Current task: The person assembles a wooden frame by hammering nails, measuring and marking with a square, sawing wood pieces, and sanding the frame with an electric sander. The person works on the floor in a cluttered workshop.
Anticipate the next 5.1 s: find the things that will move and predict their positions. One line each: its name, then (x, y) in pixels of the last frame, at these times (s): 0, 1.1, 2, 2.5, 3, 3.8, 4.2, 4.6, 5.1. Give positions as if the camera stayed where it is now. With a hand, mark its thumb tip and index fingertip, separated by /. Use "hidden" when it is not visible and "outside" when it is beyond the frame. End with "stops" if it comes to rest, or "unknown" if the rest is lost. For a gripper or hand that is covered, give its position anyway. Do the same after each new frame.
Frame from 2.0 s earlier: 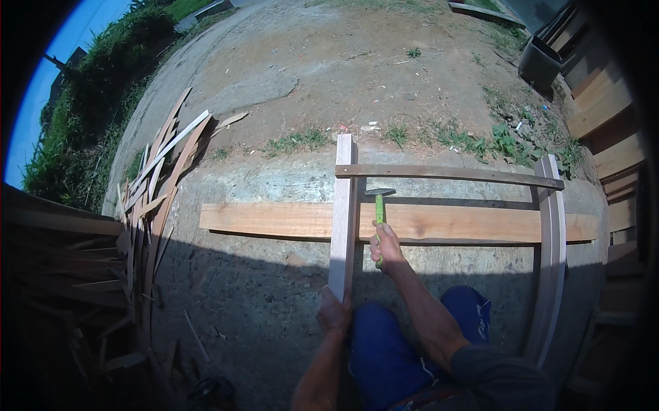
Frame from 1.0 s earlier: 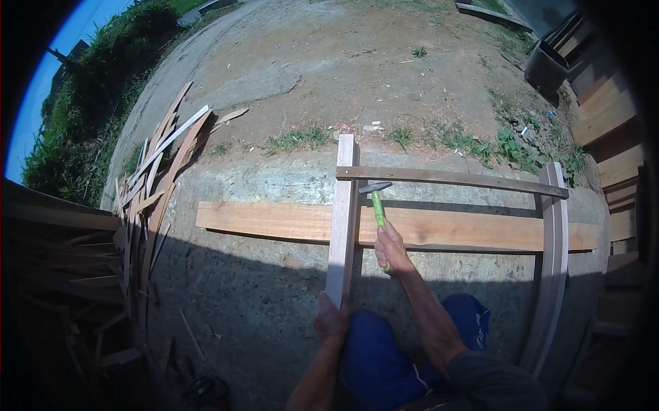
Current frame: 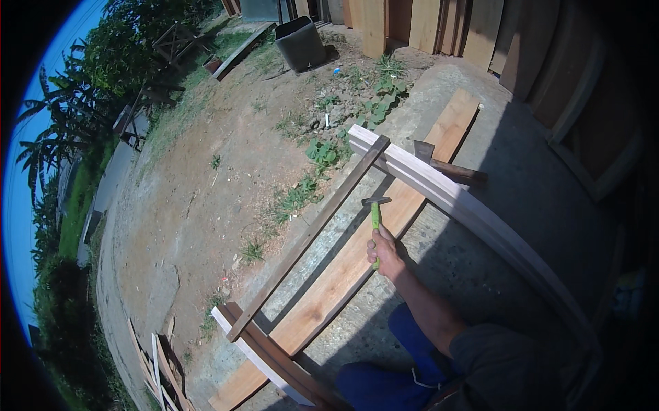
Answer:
hammer with green handle: (376, 220) (305, 325) (273, 337) (297, 329) (325, 326) (332, 306) (345, 326) (357, 346) (371, 343)
left hand: (315, 395)/(303, 404) (307, 376)/(302, 387) (309, 375)/(307, 385) (307, 374)/(304, 383) (308, 376)/(304, 382) (344, 403)/(341, 406) outside outside outside
right hand: (374, 229)/(373, 230) (314, 327)/(309, 325) (288, 343)/(286, 338) (306, 334)/(305, 326) (341, 330)/(335, 322) (348, 305)/(355, 300) (375, 323)/(383, 318) (367, 338)/(374, 334) (384, 345)/(388, 340)

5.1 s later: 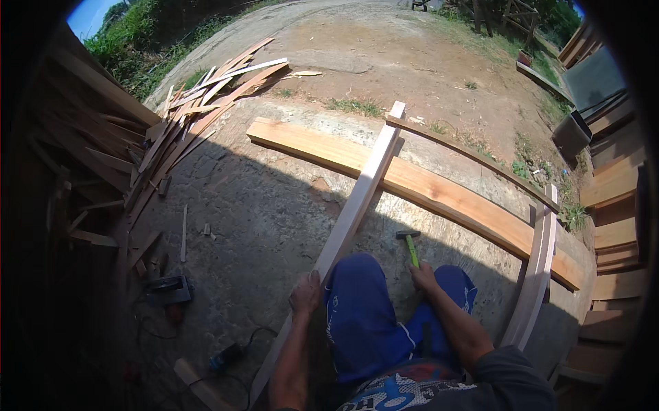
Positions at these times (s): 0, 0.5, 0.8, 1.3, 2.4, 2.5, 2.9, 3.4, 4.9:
left hand: (313, 273)/(310, 280) (308, 261)/(308, 271) (311, 271)/(312, 282) (340, 278)/(333, 280) outside outside unknown
right hand: (409, 266)/(412, 269) (398, 269)/(402, 253) (401, 272)/(403, 256) (452, 280)/(452, 265) (479, 332)/(475, 320) (449, 370)/(448, 353) outside outside outside

